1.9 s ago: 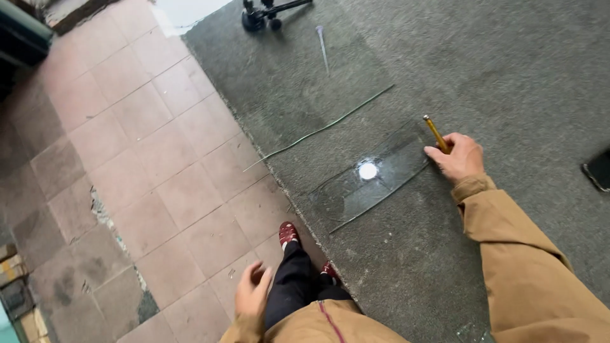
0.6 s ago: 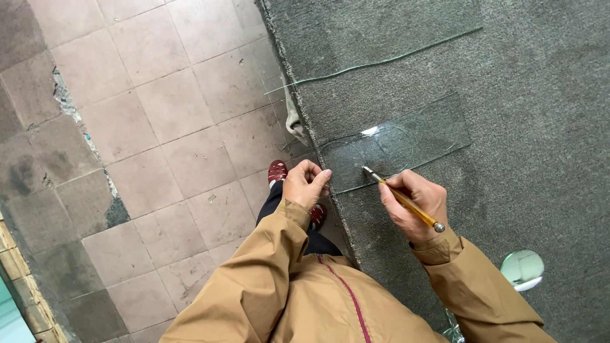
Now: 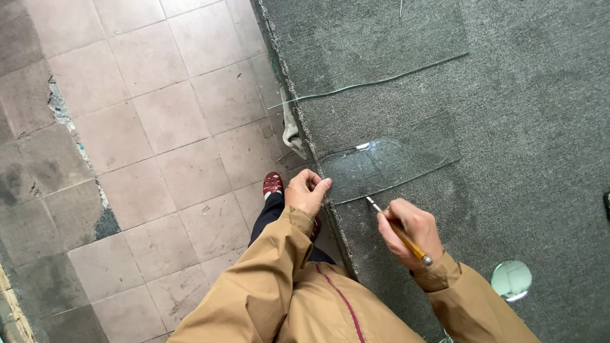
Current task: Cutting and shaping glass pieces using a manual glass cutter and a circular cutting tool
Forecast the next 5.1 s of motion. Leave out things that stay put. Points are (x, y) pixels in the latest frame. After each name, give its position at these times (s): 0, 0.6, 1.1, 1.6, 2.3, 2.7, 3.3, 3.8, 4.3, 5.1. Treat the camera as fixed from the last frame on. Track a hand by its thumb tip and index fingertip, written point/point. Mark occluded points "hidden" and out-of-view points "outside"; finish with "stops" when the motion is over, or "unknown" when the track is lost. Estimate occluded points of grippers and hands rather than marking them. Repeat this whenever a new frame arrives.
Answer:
yellow-handled glass cutter: (399, 232) (380, 178) (376, 181) (406, 185) hidden hidden outside (412, 325) (402, 327) outside
clear rectangular glass strip: (389, 159) (377, 160) (375, 161) (350, 172) hidden hidden (392, 169) stops
small clear glass piece: hidden hidden hidden hidden hidden hidden (413, 251) (408, 250) (414, 253) (427, 297)
left hand: (327, 179)/(321, 182) (326, 182)/(319, 184) (325, 180)/(321, 182) (314, 184)/(312, 187) (392, 254)/(386, 252) (427, 294)/(413, 289) (370, 254)/(362, 242) (380, 244)/(382, 235) (406, 251)/(427, 226) (438, 292)/(437, 284)
right hand: (380, 211)/(388, 222) (360, 163)/(367, 169) (359, 168)/(366, 177) (406, 187)/(400, 155) outside unknown

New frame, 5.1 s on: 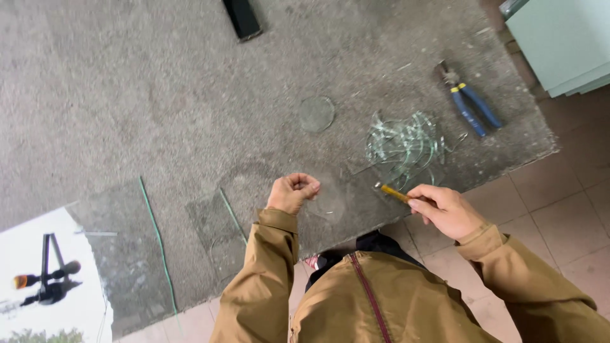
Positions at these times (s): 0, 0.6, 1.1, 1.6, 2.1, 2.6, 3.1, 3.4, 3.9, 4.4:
yellow-handled glass cutter: (399, 195) (419, 156) (422, 143) (427, 153) (426, 148) (439, 141) (433, 127) (425, 128) (422, 126) (447, 123)
small clear glass piece: (326, 192) (373, 153) (380, 142) (384, 144) (386, 141) (384, 142) (393, 143) (389, 146) (357, 129) (308, 114)
left hand: (319, 185)/(316, 182) (361, 150)/(354, 149) (356, 142)/(349, 141) (364, 148)/(354, 147) (369, 149)/(359, 150) (382, 147)/(371, 146) (382, 150)/(376, 143) (373, 144)/(366, 145) (342, 134)/(342, 133) (300, 122)/(289, 122)
right hand: (414, 203)/(407, 203) (431, 158)/(428, 165) (435, 149)/(429, 153) (438, 159)/(434, 156) (432, 156)/(432, 153) (435, 154)/(435, 149) (415, 142)/(412, 140) (413, 141)/(417, 146) (412, 138)/(416, 144) (438, 139)/(438, 135)

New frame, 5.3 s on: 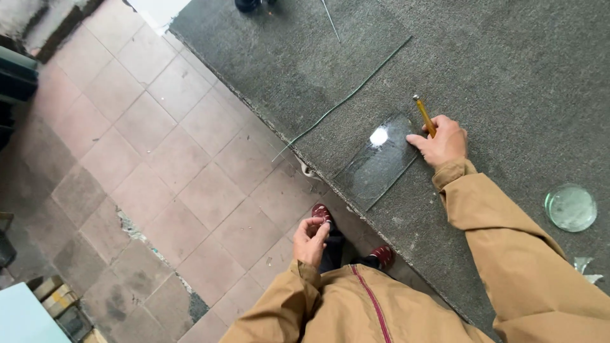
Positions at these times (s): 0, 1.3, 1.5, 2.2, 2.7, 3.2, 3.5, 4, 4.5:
yellow-handled glass cutter: (425, 116) (410, 188) (401, 193) (393, 198) (402, 207) (369, 170) (371, 171) (406, 179) (392, 195)
clear rectangular glass strip: (377, 163) (362, 171) (362, 171) (362, 171) (361, 172) (360, 173) (358, 172) (353, 176) (329, 207)
left hand: (328, 224)/(322, 221) (338, 191)/(336, 194) (337, 191)/(335, 195) (339, 192)/(337, 196) (338, 191)/(337, 195) (340, 190)/(339, 195) (340, 191)/(339, 197) (338, 195)/(338, 199) (331, 206)/(330, 210)
right hand: (410, 140)/(424, 132) (382, 181)/(382, 185) (380, 186)/(378, 183) (372, 191)/(383, 194) (383, 202)/(393, 205) (352, 168)/(358, 167) (352, 167)/(360, 168) (389, 172)/(371, 167) (402, 195)/(376, 168)

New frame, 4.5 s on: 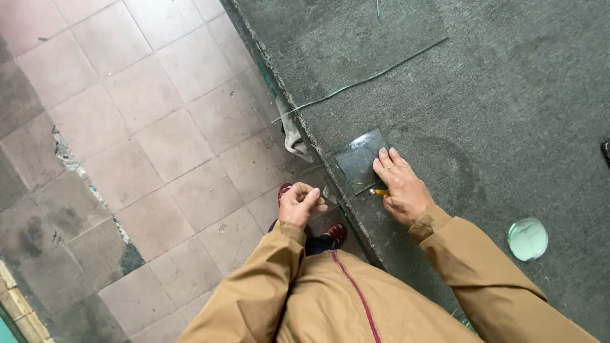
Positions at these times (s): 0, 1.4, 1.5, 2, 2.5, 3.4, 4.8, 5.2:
yellow-handled glass cutter: (383, 192) (460, 281) (456, 279) (452, 276) (472, 315) outside outside outside
clear rectangular glass strip: (317, 189) (370, 159) stops
small clear glass piece: (363, 162) (431, 213) (435, 212) (436, 211) (430, 218) (517, 333) (497, 312) (500, 316)
left hand: (320, 189)/(317, 193) (406, 204)/(408, 194) (422, 201)/(425, 186) (428, 210)/(439, 190) (419, 210)/(420, 202) (524, 316)/(520, 309) (494, 296)/(492, 289) (494, 303)/(492, 295)
right hand: (392, 195)/(375, 162) (457, 260)/(460, 267) (456, 257)/(458, 264) (450, 255)/(455, 265) (461, 300)/(462, 297) outside outside outside

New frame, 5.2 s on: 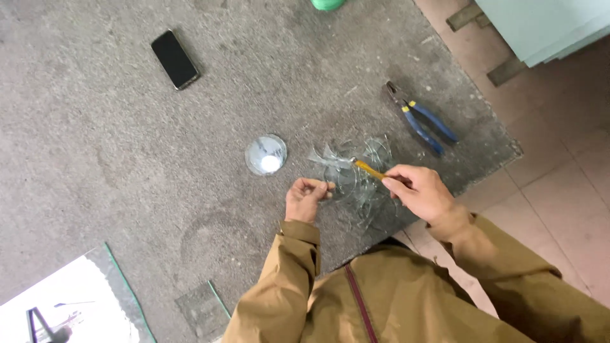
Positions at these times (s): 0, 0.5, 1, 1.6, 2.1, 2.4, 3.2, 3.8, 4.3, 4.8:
yellow-handled glass cutter: (376, 173) (373, 187) (370, 179) (369, 186) (336, 193) (235, 247) (188, 289) (202, 297) (209, 318) (227, 314)
clear rectangular glass strip: (202, 309) (202, 309) (202, 309) (202, 309) (202, 309) (202, 309) (209, 321) (210, 318) (206, 326) (206, 327)
small clear glass piece: (341, 176) (334, 174) (331, 174) (260, 158) (259, 165) stops
left hand: (328, 184)/(322, 183) (320, 180)/(309, 181) (314, 178)/(304, 180) (264, 166)/(256, 169) (238, 215)/(217, 213) (256, 339)/(248, 339) (224, 320)/(232, 328) (226, 319)/(231, 328) (222, 325)/(228, 335) (221, 326)/(227, 336)
right hand: (388, 182)/(384, 182) (381, 196)/(381, 192) (378, 193)/(378, 187) (379, 200)/(379, 194) (344, 209)/(345, 202) (245, 260)/(250, 258) (180, 300)/(196, 303) (198, 311)/(197, 308) (201, 326)/(204, 324) (219, 323)/(222, 317)

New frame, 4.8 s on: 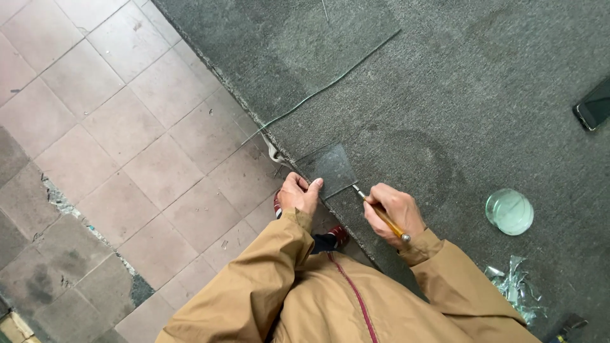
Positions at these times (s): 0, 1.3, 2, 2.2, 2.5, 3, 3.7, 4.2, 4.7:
yellow-handled glass cutter: (382, 213) (369, 171) (459, 282) (481, 307) (512, 332) (528, 339) (548, 327) (545, 332) (547, 333)
clear rectangular glass strip: (327, 171) (324, 170) (447, 214) (494, 247) (534, 284) (544, 305) (545, 306) (541, 307) (545, 292)
left hand: (320, 183)/(306, 189) (321, 180)/(308, 186) (419, 218)/(412, 210) (460, 239)/(451, 237) (499, 267)/(490, 261) (508, 282)/(503, 277) (504, 281)/(497, 274) (501, 282)/(494, 276) (505, 274)/(498, 267)
right hand: (364, 202)/(372, 205) (351, 163)/(360, 166) (467, 294)/(459, 284) (488, 324)/(478, 317) outside outside (553, 342)/outside (548, 342)/(538, 342) outside

